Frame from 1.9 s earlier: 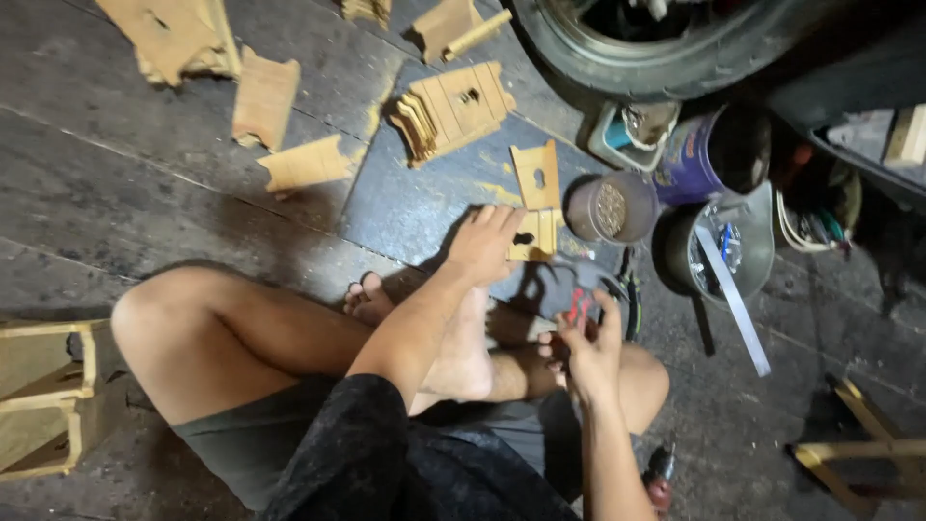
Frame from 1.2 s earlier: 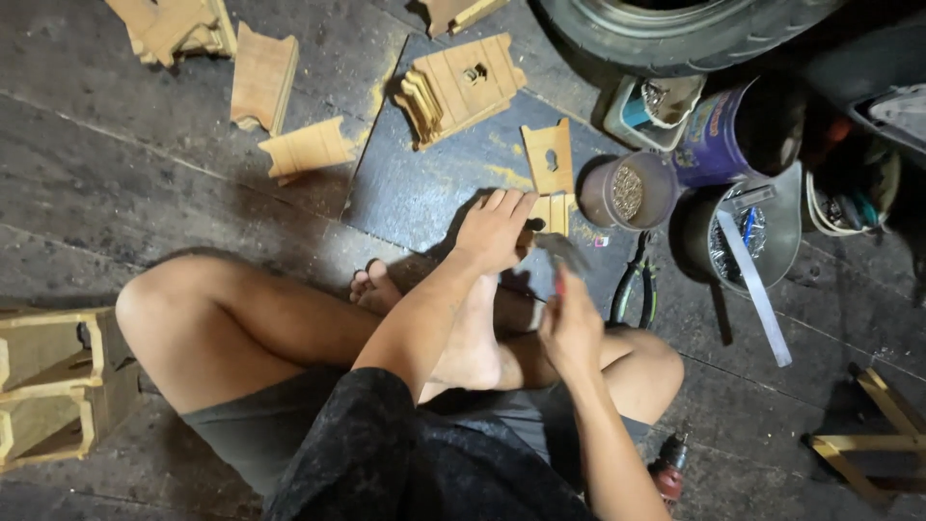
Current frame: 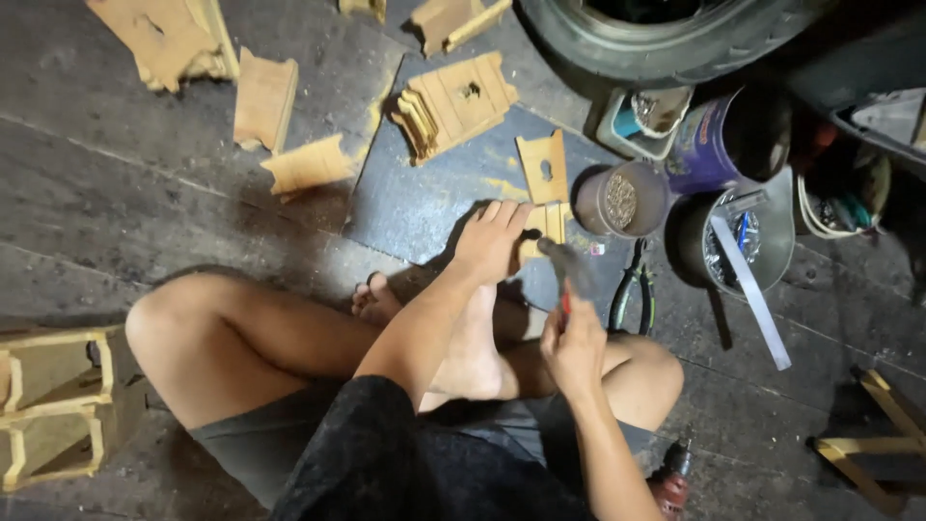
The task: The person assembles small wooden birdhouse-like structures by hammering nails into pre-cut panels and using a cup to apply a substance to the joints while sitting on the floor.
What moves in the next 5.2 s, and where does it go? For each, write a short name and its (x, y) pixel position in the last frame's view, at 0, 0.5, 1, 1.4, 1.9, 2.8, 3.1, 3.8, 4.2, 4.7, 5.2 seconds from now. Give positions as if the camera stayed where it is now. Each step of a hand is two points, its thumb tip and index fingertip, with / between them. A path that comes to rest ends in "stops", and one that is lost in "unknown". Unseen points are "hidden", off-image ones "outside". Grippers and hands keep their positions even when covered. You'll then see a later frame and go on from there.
claw hammer with red and black handle: (566, 287) (563, 285) (574, 308) (601, 329) (569, 330) stops
partly assembled wooden box: (540, 229) (541, 232) (536, 234) (543, 302) (534, 366) (508, 237) (506, 240) (514, 251) (524, 250) (530, 252) (543, 253)
wooden panel with keyhole cutout: (544, 168) (544, 168) (544, 168) (544, 168) (544, 168) (538, 160) (534, 170) (511, 242) (520, 243) (530, 246) (543, 248)
left hand: (515, 259)/(526, 206) (512, 257)/(527, 208) (521, 265)/(526, 207) (514, 344)/(537, 255) (506, 409)/(572, 312) (486, 266)/(505, 225) (480, 262)/(493, 239) (481, 259)/(527, 218) (504, 256)/(534, 220) (517, 271)/(542, 226) (529, 275)/(553, 226)
right hand: (558, 312)/(565, 284) (553, 315)/(551, 305) (555, 330)/(582, 290) (546, 364)/(613, 303) (522, 407)/(578, 346) (533, 200)/(558, 168) (528, 207)/(560, 173) (604, 236)/(618, 201) (600, 195)/(596, 196) (616, 198)/(619, 199) (614, 254)/(613, 246)

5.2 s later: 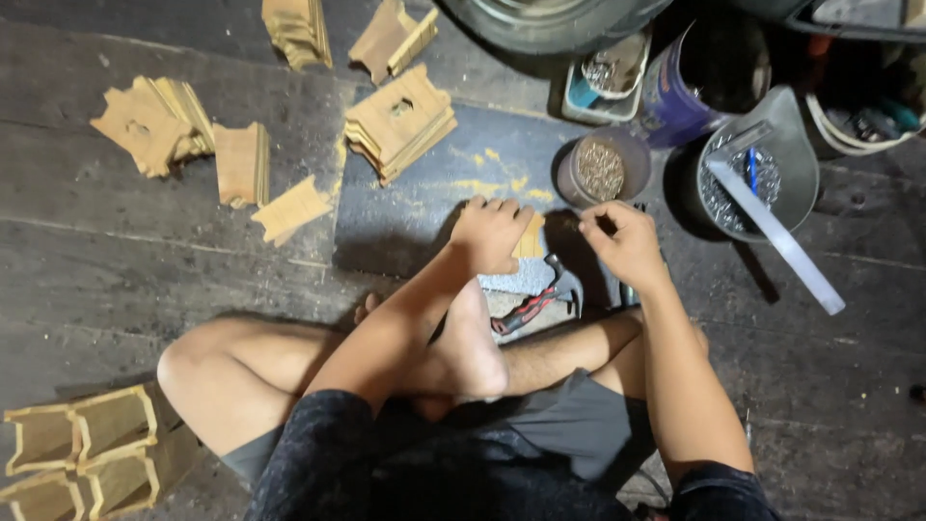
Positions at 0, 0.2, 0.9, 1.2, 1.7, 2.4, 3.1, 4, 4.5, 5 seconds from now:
claw hammer with red and black handle: (532, 305) (532, 305) (532, 305) (532, 305) (532, 305) (532, 305) (587, 303) (561, 288) (548, 286) (551, 290)
right hand: (588, 224)/(584, 216) (570, 243)/(573, 237) (538, 253)/(550, 256) (530, 253)/(546, 256) (532, 255)/(544, 252) (543, 285)/(562, 280) (566, 310)/(594, 289) (551, 304)/(565, 286) (534, 303)/(552, 281) (537, 305)/(553, 275)

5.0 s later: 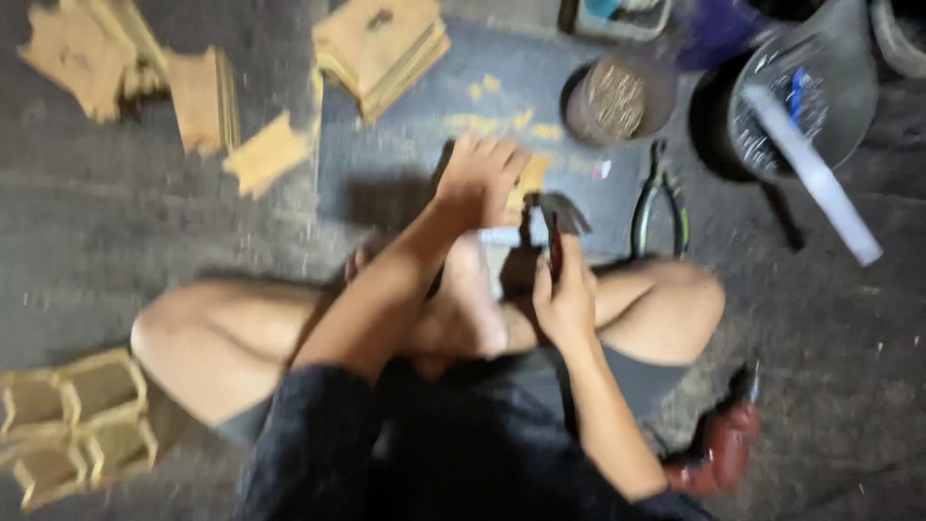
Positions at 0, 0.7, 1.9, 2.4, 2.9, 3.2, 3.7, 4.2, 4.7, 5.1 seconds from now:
claw hammer with red and black handle: (556, 240) (549, 241) (602, 232) (600, 241) stops
partly assembled wooden box: (527, 182) (523, 178) (557, 190) (592, 242) (508, 177) (498, 164) (501, 173) stops
wooden panel with keyhole cutout: (531, 174) (527, 172) hidden hidden (504, 160) (499, 155) (500, 170) stops
left hand: (514, 211)/(526, 154) (517, 193)/(523, 156) (525, 229)/(557, 176) (510, 263)/(579, 241) (451, 141)/(498, 119) (471, 196)/(473, 161) (467, 199)/(473, 175) (465, 199)/(465, 187) (464, 194)/(453, 204) (462, 198)/(460, 199)
right hand: (540, 255)/(559, 222) (536, 257)/(546, 229) (588, 243)/(606, 211) (659, 215)/(666, 189) (519, 214)/(535, 167) (501, 196)/(519, 174) (524, 204)/(547, 186) (526, 200)/(556, 185) (527, 205)/(556, 189) (578, 141)/(589, 141)

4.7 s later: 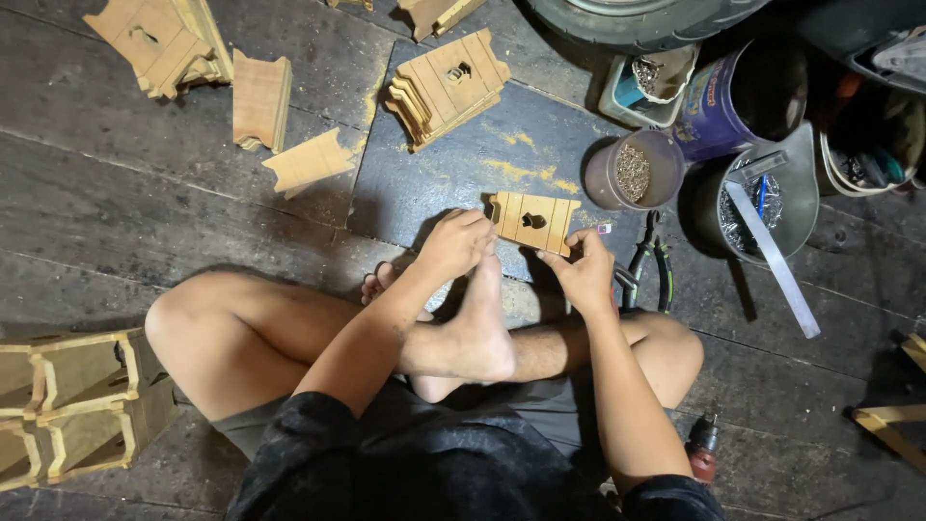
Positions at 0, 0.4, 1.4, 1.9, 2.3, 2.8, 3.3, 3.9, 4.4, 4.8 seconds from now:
claw hammer with red and black handle: (622, 282) (622, 282) (622, 282) (622, 282) (622, 282) (622, 282) (622, 282) (622, 282) (622, 282) (597, 285)
left hand: (492, 234)/(480, 241) (491, 238)/(490, 238) (487, 236)/(488, 239) (488, 236)/(490, 237) (495, 244)/(500, 209) (502, 244)/(518, 195) (502, 240)/(511, 201) (503, 239)/(505, 219) (504, 238)/(498, 235) (503, 244)/(494, 237)
right hand: (544, 252)/(572, 243) (606, 206)/(615, 207) (634, 169)/(628, 179) (637, 166)/(627, 175) (634, 169)/(628, 176) (634, 174)/(627, 171) (658, 177)/(658, 170) (520, 230)/(525, 227) (514, 234)/(521, 233) (576, 253)/(602, 244)

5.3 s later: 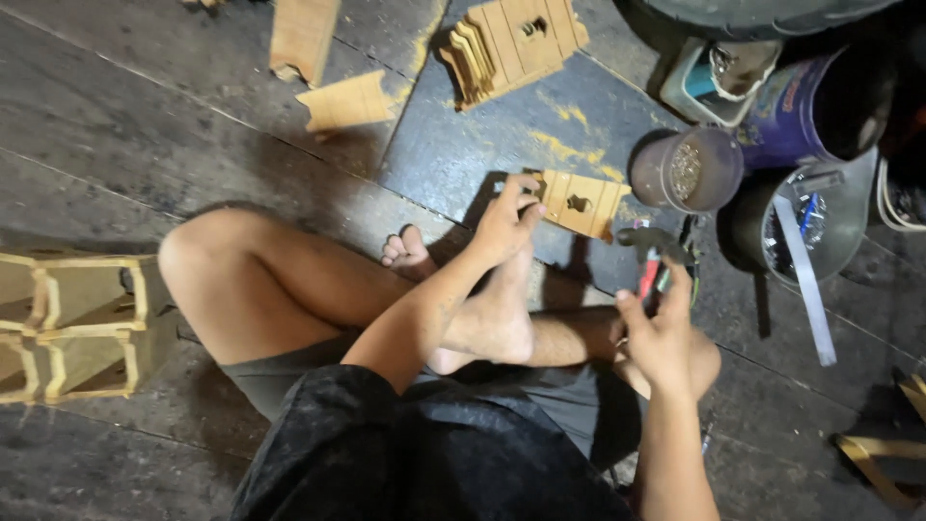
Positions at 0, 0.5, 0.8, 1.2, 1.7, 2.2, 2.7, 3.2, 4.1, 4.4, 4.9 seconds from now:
claw hammer with red and black handle: (650, 275) (592, 258) (591, 257) (591, 260) (584, 258) (582, 259) (678, 301) (742, 294) stops
left hand: (545, 207)/(539, 183) (540, 212)/(539, 194) (541, 211)/(538, 195) (538, 211)/(538, 196) (537, 212)/(535, 200) (539, 208)/(536, 198) (558, 225)/(553, 193) (574, 231)/(586, 201) (579, 223)/(583, 198) (579, 227)/(594, 197) (584, 227)/(591, 194)
right hand: (625, 294)/(664, 259) (580, 280)/(608, 245) (578, 276)/(611, 238) (569, 279)/(583, 276) (563, 282)/(581, 264) (556, 286)/(582, 256) (630, 296)/(659, 270) (589, 236)/(628, 210) (589, 225)/(609, 239) (589, 229)/(612, 242) (592, 232)/(615, 231)

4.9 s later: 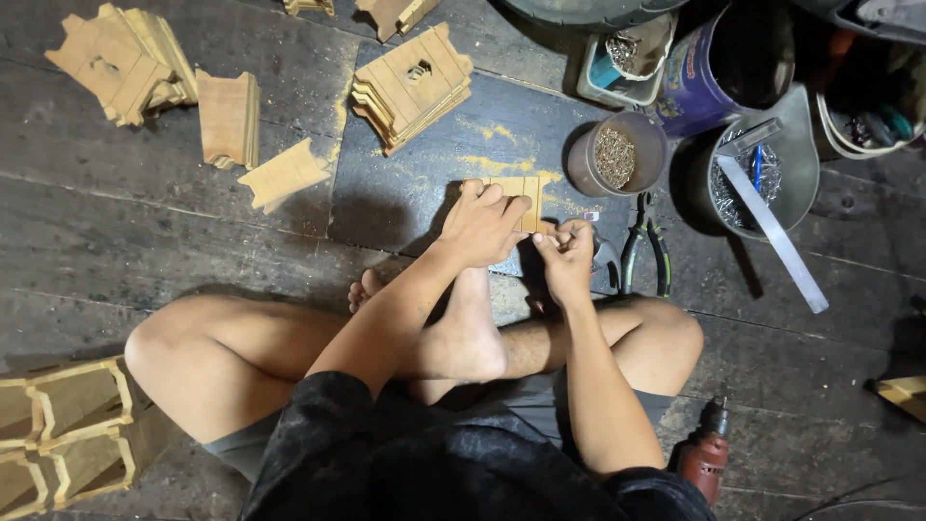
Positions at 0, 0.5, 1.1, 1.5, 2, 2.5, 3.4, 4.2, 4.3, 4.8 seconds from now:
partly assembled wooden box: (514, 204) (490, 178) (492, 179) (510, 202) (510, 204) (507, 206) (506, 200) stops
wooden panel with keyhole cutout: (515, 200) (493, 176) hidden hidden hidden hidden hidden hidden hidden hidden
left hand: (528, 233)/(526, 200) (476, 207)/(480, 191) (481, 225)/(482, 165) (475, 234)/(497, 177) (478, 235)/(484, 201) (480, 234)/(488, 196) (481, 231)/(486, 197) (484, 244)/(484, 171) stops
right hand: (545, 234)/(567, 227) (520, 252)/(530, 223) (613, 163)/(609, 165) (619, 160)/(612, 169) (626, 147)/(627, 149) (542, 229)/(536, 218) (501, 230)/(501, 206) (501, 230)/(506, 207) (500, 229)/(507, 208) (493, 235)/(496, 205)

